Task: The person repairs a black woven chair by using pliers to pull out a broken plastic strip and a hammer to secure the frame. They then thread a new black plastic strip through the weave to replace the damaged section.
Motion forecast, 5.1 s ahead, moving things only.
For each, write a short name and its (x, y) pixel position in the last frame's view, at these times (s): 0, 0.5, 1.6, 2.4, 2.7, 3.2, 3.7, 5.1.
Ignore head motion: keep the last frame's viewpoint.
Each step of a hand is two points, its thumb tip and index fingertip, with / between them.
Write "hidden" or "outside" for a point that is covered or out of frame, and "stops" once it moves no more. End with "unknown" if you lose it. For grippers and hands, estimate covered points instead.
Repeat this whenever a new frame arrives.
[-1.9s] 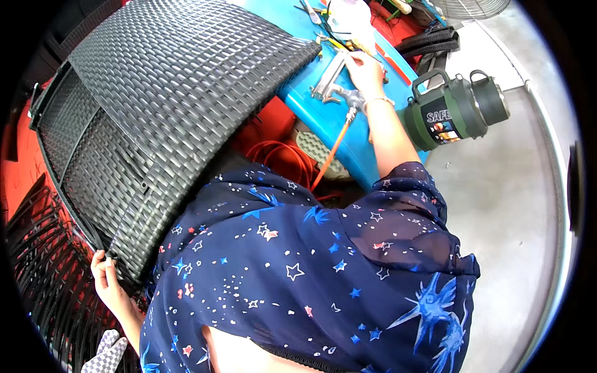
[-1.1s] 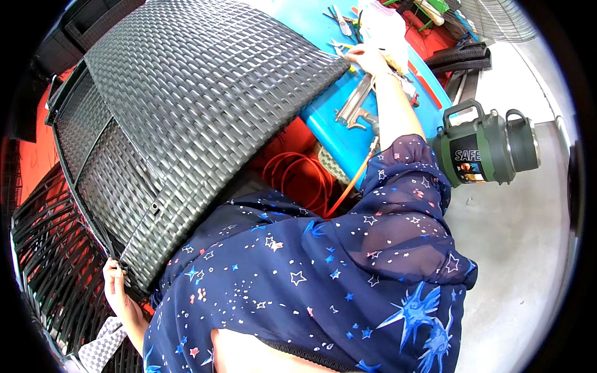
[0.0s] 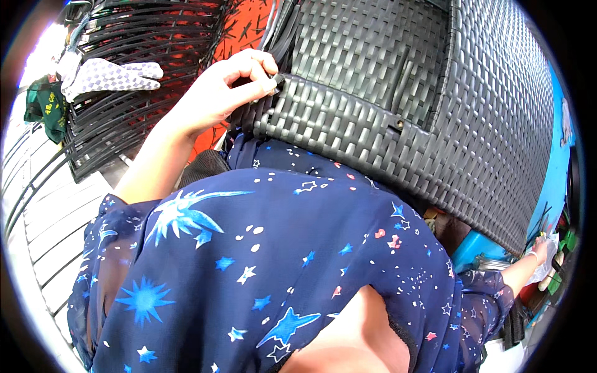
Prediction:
black woven chair panel: (434, 84) (431, 78) (471, 112) (474, 132) (462, 160) (465, 52) (477, 80) (457, 111)
pointed metal weaving tool: hidden hidden (435, 105) (406, 95) (421, 98) (439, 103) (426, 125) (395, 114)
black plastic strip: (279, 82) (294, 75) (382, 91) (398, 91) (402, 89) (410, 87) (382, 82) (343, 75)
left hand: (268, 91)/(258, 96) (284, 86)/(272, 85) (367, 98)/(358, 96) (389, 101)/(378, 95) (396, 97)/(386, 93) (403, 93)/(391, 91) (374, 81)/(366, 82) (334, 82)/(320, 74)
right hand: (548, 237)/(549, 231) (564, 225)/(571, 204) (486, 121)/(464, 103) (438, 97)/(442, 79) (399, 87)/(406, 76) (482, 114)/(467, 104) (428, 146)/(440, 135) (393, 126)/(410, 118)

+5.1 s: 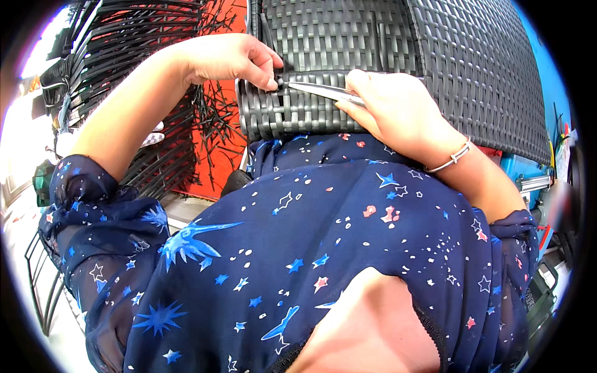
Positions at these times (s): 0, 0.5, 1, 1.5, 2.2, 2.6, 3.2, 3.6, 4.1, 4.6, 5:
black woven chair panel: (401, 61) (405, 65) (407, 66) (413, 70) (417, 69) (419, 77) (424, 67) (421, 51) (428, 99) (420, 36) (422, 49)
pointed metal weaving tool: (340, 94) (343, 98) (345, 102) (357, 105) (370, 110) (375, 113) (385, 106) (385, 96) (349, 72) (398, 101) (383, 112)
black plastic strip: (280, 82) (283, 85) (286, 87) (298, 90) (313, 93) (317, 93) (329, 93) (336, 87) (347, 82) (354, 79) (340, 79)
left hand: (273, 91)/(261, 90) (270, 97)/(260, 91) (279, 100)/(271, 97) (288, 101)/(277, 92) (299, 102)/(305, 86) (303, 102)/(296, 90) (321, 93)/(305, 86) (329, 88)/(307, 84) (344, 83)/(316, 79) (347, 79)/(324, 75) (334, 79)/(315, 76)
right hand: (344, 106)/(358, 91) (349, 112)/(363, 98) (353, 119)/(367, 101) (366, 120)/(380, 104) (380, 125)/(393, 113) (390, 130)/(403, 118) (409, 123)/(413, 109) (406, 113)/(420, 106) (381, 54)/(381, 39) (404, 118)/(416, 113) (370, 117)/(366, 129)

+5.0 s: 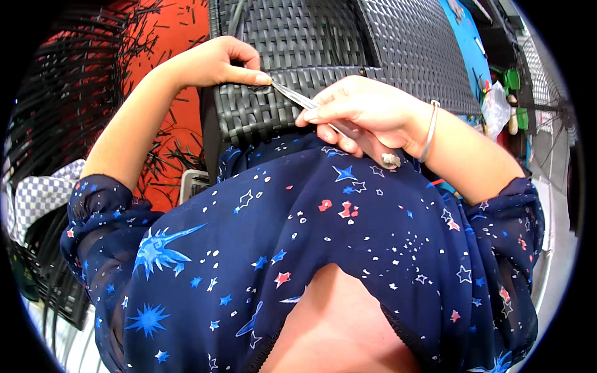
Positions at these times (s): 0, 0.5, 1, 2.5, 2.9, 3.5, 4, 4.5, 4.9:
pointed metal weaving tool: (317, 110) (291, 108) (290, 111) (317, 54) (281, 57) (263, 58) (268, 57) (276, 57) (281, 48)
black plastic strip: (270, 84) (256, 84) (260, 83) (270, 88) (267, 82) (257, 92) (256, 93) (265, 89) (270, 83)
left hand: (264, 85)/(243, 84) (253, 83)/(238, 83) (257, 83)/(240, 83) (273, 85)/(240, 83) (267, 92)/(240, 91) (253, 104)/(237, 98) (247, 114)/(243, 92) (256, 107)/(249, 89) (259, 100)/(250, 90)
right hand: (306, 116)/(302, 128) (286, 126)/(298, 145) (282, 120)/(282, 141) (299, 73)/(305, 69) (275, 83)/(276, 75) (264, 92)/(265, 88) (269, 89)/(270, 87) (278, 86)/(275, 82) (283, 74)/(284, 70)

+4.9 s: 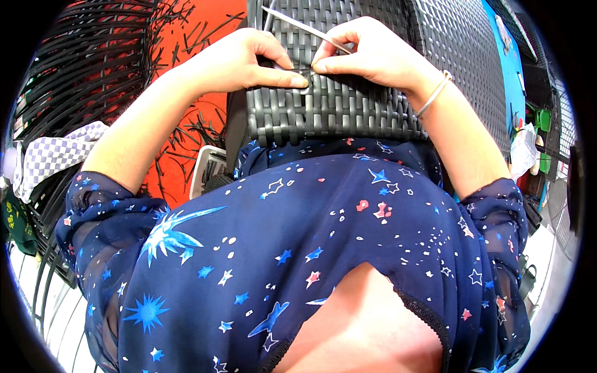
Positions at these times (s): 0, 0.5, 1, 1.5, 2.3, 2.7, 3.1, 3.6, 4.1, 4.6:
black woven chair panel: (392, 56) (394, 57) (395, 54) (398, 53) (401, 48) (404, 49) (410, 52) (401, 56) (396, 63) (401, 58)
pointed metal weaving tool: (325, 37) (325, 42) (312, 59) (334, 37) (338, 34) (321, 35) (308, 22) (300, 20) (282, 35) hidden
black plastic strip: (306, 73) (304, 74) (304, 73) (313, 69) (316, 64) (309, 62) (307, 62) (308, 55) (283, 56) (292, 50)
left hand: (290, 88)/(283, 75) (295, 94)/(281, 72) (290, 90)/(276, 73) (296, 86)/(302, 66) (297, 88)/(306, 63) (301, 87)/(300, 64) (300, 76)/(297, 66) (300, 59)/(297, 62) (275, 54)/(274, 60) (292, 51)/(270, 58)
right hand: (322, 67)/(324, 62) (318, 76)/(322, 68) (324, 67)/(324, 56) (323, 64)/(330, 62) (330, 59)/(340, 55) (311, 54)/(318, 43) (301, 49)/(312, 48) (295, 41)/(300, 47) (287, 46)/(292, 48) (310, 8)/(309, 16)

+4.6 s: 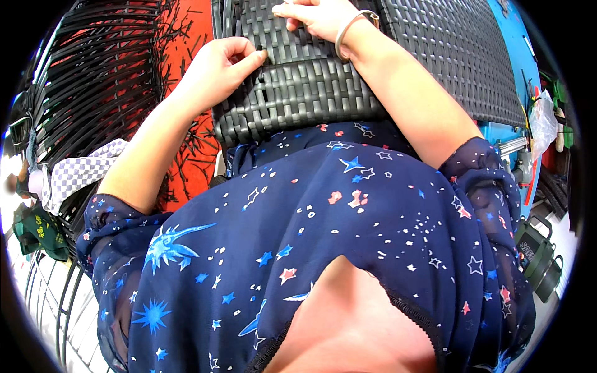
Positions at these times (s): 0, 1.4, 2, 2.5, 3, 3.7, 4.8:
black woven chair panel: (378, 37) (351, 25) (323, 13) outside outside outside outside
gray pneumatic staple gun: (515, 154) (515, 154) (538, 160) (171, 107) (209, 105) (213, 95) (236, 78)
left hand: (265, 56)/(249, 66) (235, 49)/(220, 62) (243, 47)/(236, 63) (247, 46)/(248, 62) (270, 40)/(267, 46) (270, 46)/(267, 51) (268, 49)/(264, 58)
right hand: (275, 10)/(279, 18) (521, 172)/(512, 174) (555, 161)/(546, 153) (386, 106)/(399, 84) (376, 103)/(374, 67) (365, 101)/(377, 77) (364, 97)/(359, 63)

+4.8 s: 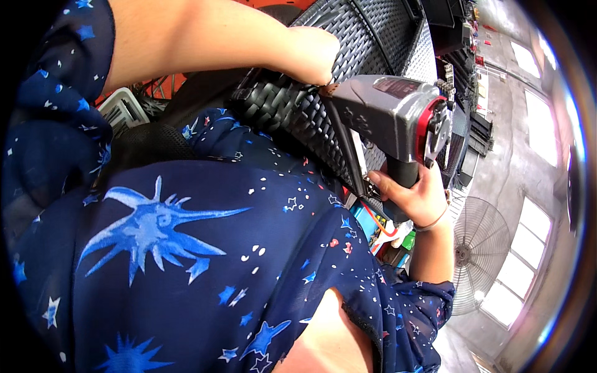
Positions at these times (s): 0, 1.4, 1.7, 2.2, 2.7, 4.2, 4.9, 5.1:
black woven chair panel: (378, 56) (384, 91) (370, 129) (353, 110) (355, 119) (405, 136) (417, 156) (421, 156)
gray pneumatic staple gun: (382, 126) (418, 157) (411, 228) (364, 232) (360, 247) hidden hidden hidden
yellow-handled snips: hidden hidden hidden (385, 212) (385, 212) (383, 148) (383, 158) (383, 157)
black plastic strip: hidden hidden hidden hidden hidden (349, 83) (368, 121) (374, 123)
left hand: (317, 74)/(303, 73) (320, 75)/(297, 71) (340, 64)/(299, 65) (295, 17)/(263, 34) (316, 5)/(278, 22) (381, 45)/(339, 63) (391, 93)/(363, 113) (397, 96)/(369, 115)
right hand: (371, 180)/(378, 158) (395, 197)/(399, 178) (416, 237)/(411, 221) (377, 238)/(370, 229) (371, 248)/(364, 251) (373, 169)/(399, 145) (370, 178)/(394, 158) (371, 176)/(394, 157)

